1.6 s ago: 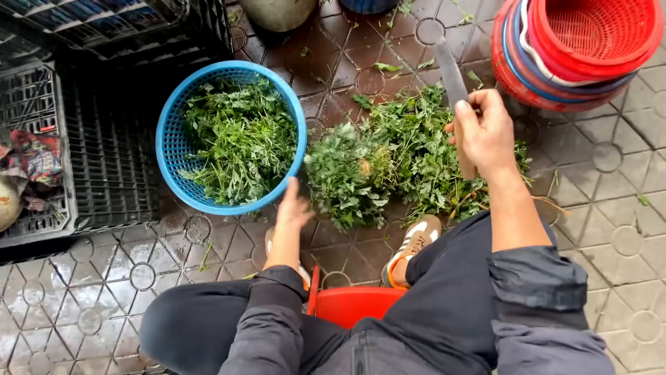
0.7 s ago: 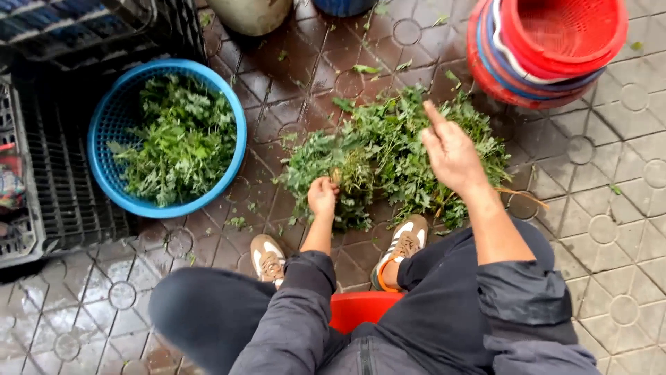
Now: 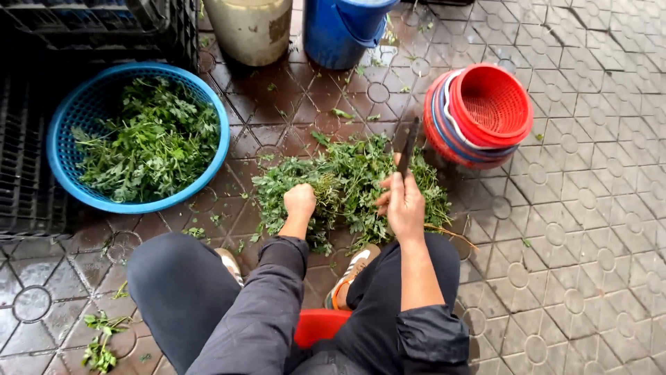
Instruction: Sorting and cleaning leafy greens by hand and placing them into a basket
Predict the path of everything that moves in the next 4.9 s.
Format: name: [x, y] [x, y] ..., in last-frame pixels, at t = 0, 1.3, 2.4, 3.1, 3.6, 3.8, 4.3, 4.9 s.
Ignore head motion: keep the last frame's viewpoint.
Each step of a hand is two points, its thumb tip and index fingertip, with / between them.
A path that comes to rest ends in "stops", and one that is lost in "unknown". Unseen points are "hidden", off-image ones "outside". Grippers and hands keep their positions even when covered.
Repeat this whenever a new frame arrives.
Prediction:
knife with wooden handle: [405, 158] hidden [291, 207] [304, 188] hidden hidden hidden hidden
bundle of leafy greens: [297, 198] [283, 196] [299, 189] [305, 182] [296, 206] [294, 180] [294, 186] [266, 217]
tan straw tie: hidden [306, 217] hidden [282, 236] [322, 132] [434, 147] [425, 172] [425, 172]
left hand: [309, 195]/[309, 199] [301, 224]/[297, 222] [274, 231]/[277, 225] [275, 234]/[283, 233] [370, 179]/[384, 176] [417, 196]/[441, 140] [293, 191]/[267, 220] [265, 232]/[259, 253]
right hand: [396, 169]/[381, 173] [318, 223]/[322, 224] [294, 225]/[296, 216] [301, 217]/[315, 193] [293, 230]/[298, 207] [297, 238]/[299, 222] [319, 192]/[335, 181] [289, 223]/[303, 216]

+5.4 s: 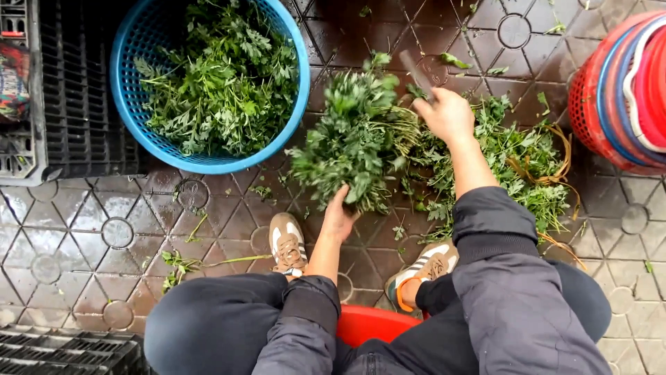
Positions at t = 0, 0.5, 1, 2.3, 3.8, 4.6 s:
knife with wooden handle: [423, 83] [424, 103] [425, 120] [474, 173] [432, 228] [391, 220]
bundle of leafy greens: [354, 138] [360, 121] [368, 122] [368, 136] stops
leafy green sprig: hidden hidden hidden [384, 173] [421, 203] [219, 133]
left hand: [345, 187]/[351, 187] [355, 155]/[326, 176] [332, 193]/[307, 191] [320, 176]/[310, 134] [411, 201]/[408, 203] [258, 166]/[203, 111]
right hand: [412, 105]/[426, 95] [384, 145]/[396, 149] [413, 128]/[417, 120] [434, 161]/[434, 164] [429, 210]/[437, 190] [372, 229]/[375, 236]

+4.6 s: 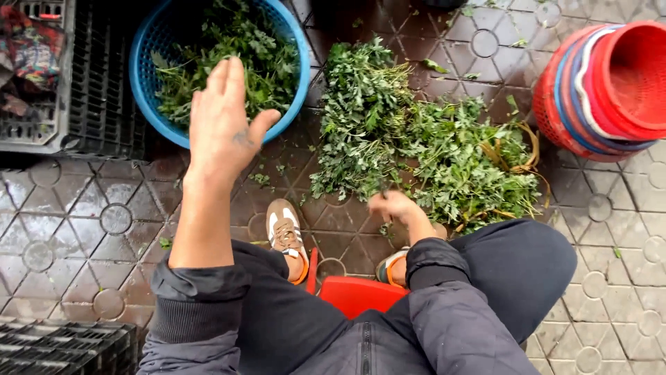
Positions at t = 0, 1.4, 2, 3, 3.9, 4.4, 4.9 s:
knife with wooden handle: [385, 196] [459, 169] [458, 182] [422, 193] [473, 179] [427, 213] [380, 176]
leafy green sprig: hidden [394, 172] [400, 157] [400, 165] [394, 178] [350, 207] [331, 191]
left hand: [276, 111]/[233, 58] [329, 130]/[332, 121] [387, 171]/[384, 169] [396, 167]/[395, 165] [402, 165]/[401, 164] [346, 214]/[329, 206] [330, 209]/[319, 187]
right hand: [369, 205]/[371, 212] [443, 141]/[442, 142] [457, 148]/[458, 149] [439, 150]/[435, 140] [467, 159]/[467, 159] [434, 170]/[438, 170] [373, 190]/[377, 187]

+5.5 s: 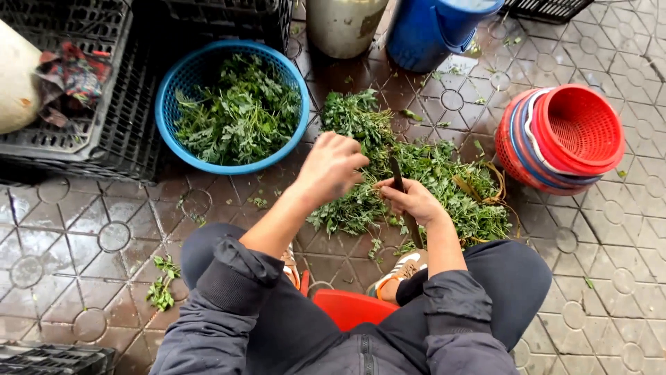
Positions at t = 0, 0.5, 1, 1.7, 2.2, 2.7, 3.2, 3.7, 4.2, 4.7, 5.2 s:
knife with wooden handle: [403, 198] [393, 215] [403, 205] hidden hidden hidden [407, 215] [395, 200] [380, 182] [424, 192] [418, 199]
leafy green sprig: [366, 192] [369, 173] [380, 193] hidden hidden hidden hidden hidden hidden hidden hidden
leafy green sprig: hidden hidden hidden hidden hidden hidden hidden hidden [351, 182] [380, 188] [371, 178]
left hand: [365, 178]/[363, 165] [369, 175]/[366, 183] [384, 187]/[384, 192] [294, 192]/[291, 158] unknown
right hand: [382, 189]/[379, 184] [396, 179]/[388, 164] [417, 171]/[396, 169] [300, 149]/[291, 158] unknown

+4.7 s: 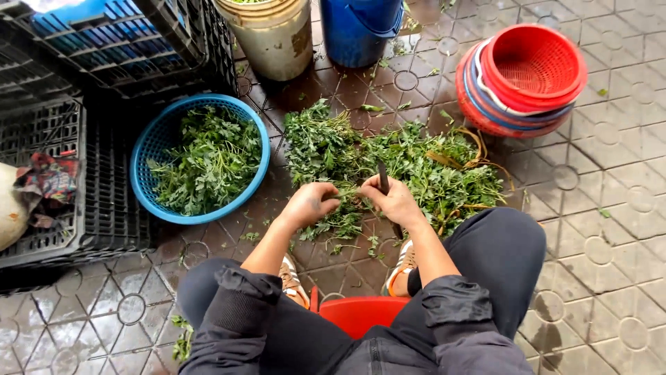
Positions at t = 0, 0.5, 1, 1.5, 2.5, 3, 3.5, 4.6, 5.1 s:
knife with wooden handle: [386, 190] [386, 196] [375, 201] hidden hidden hidden [362, 192] hidden [357, 205]
leafy green sprig: [348, 198] [340, 190] [295, 171] hidden hidden hidden hidden hidden hidden
small bunch of green sprigs: hidden hidden hidden hidden hidden [334, 207] [326, 195] [294, 181] [327, 191]
left hand: [339, 204]/[338, 196] [336, 190]/[338, 196] [291, 184]/[285, 183] [253, 199]/[241, 166] [285, 214]/[279, 178] [283, 211]/[278, 179] [317, 195]/[315, 183] [282, 158]/[288, 159] [328, 180]/[330, 183]
right hand: [361, 189]/[361, 189] [394, 170]/[377, 182] [397, 163]/[383, 166] [355, 184]/[354, 182] [356, 187]/[356, 179] [344, 207]/[347, 201] [340, 184]/[341, 184] [334, 243]/[338, 222] [352, 179]/[342, 165]

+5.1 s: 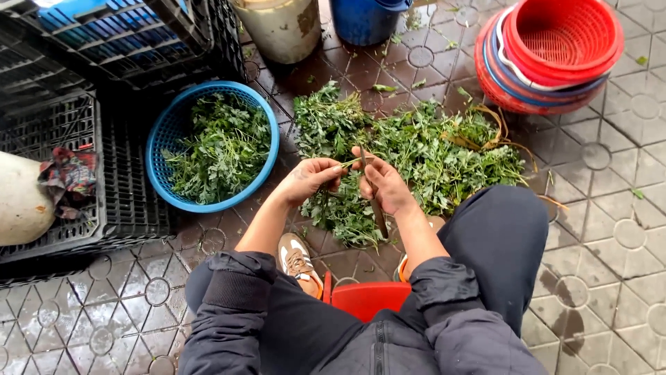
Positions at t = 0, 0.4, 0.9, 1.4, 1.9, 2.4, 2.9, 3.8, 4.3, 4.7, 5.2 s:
knife with wooden handle: [373, 193] [380, 183] [370, 187] [362, 190] [365, 192] [370, 193] [372, 195] [376, 199] [374, 196] [384, 219] [353, 197]
small bunch of green sprigs: [341, 179] [356, 175] [215, 146] hidden hidden hidden hidden hidden hidden hidden hidden
leafy green sprig: hidden hidden hidden [334, 205] [349, 183] [351, 175] [225, 133] hidden hidden hidden hidden
leafy green sprig: hidden hidden hidden hidden hidden hidden hidden [349, 195] [355, 173] [237, 147] hidden
left hand: [342, 167]/[344, 171] [364, 167]/[367, 170] [218, 146]/[169, 121] [236, 152]/[230, 145] [343, 183]/[342, 188] [352, 173]/[355, 179] [222, 133]/[198, 115] [337, 189]/[336, 177] [357, 168]/[362, 177] [262, 157]/[227, 142] [265, 185]/[251, 159]
right hand: [366, 166]/[356, 151] [387, 151]/[375, 147] [372, 236]/[378, 233] [349, 202]/[352, 200] [373, 158]/[364, 163] [367, 157]/[366, 149] [384, 182]/[390, 178] [357, 179]/[361, 185] [370, 161]/[361, 156] [385, 183]/[378, 196] [342, 170]/[355, 177]

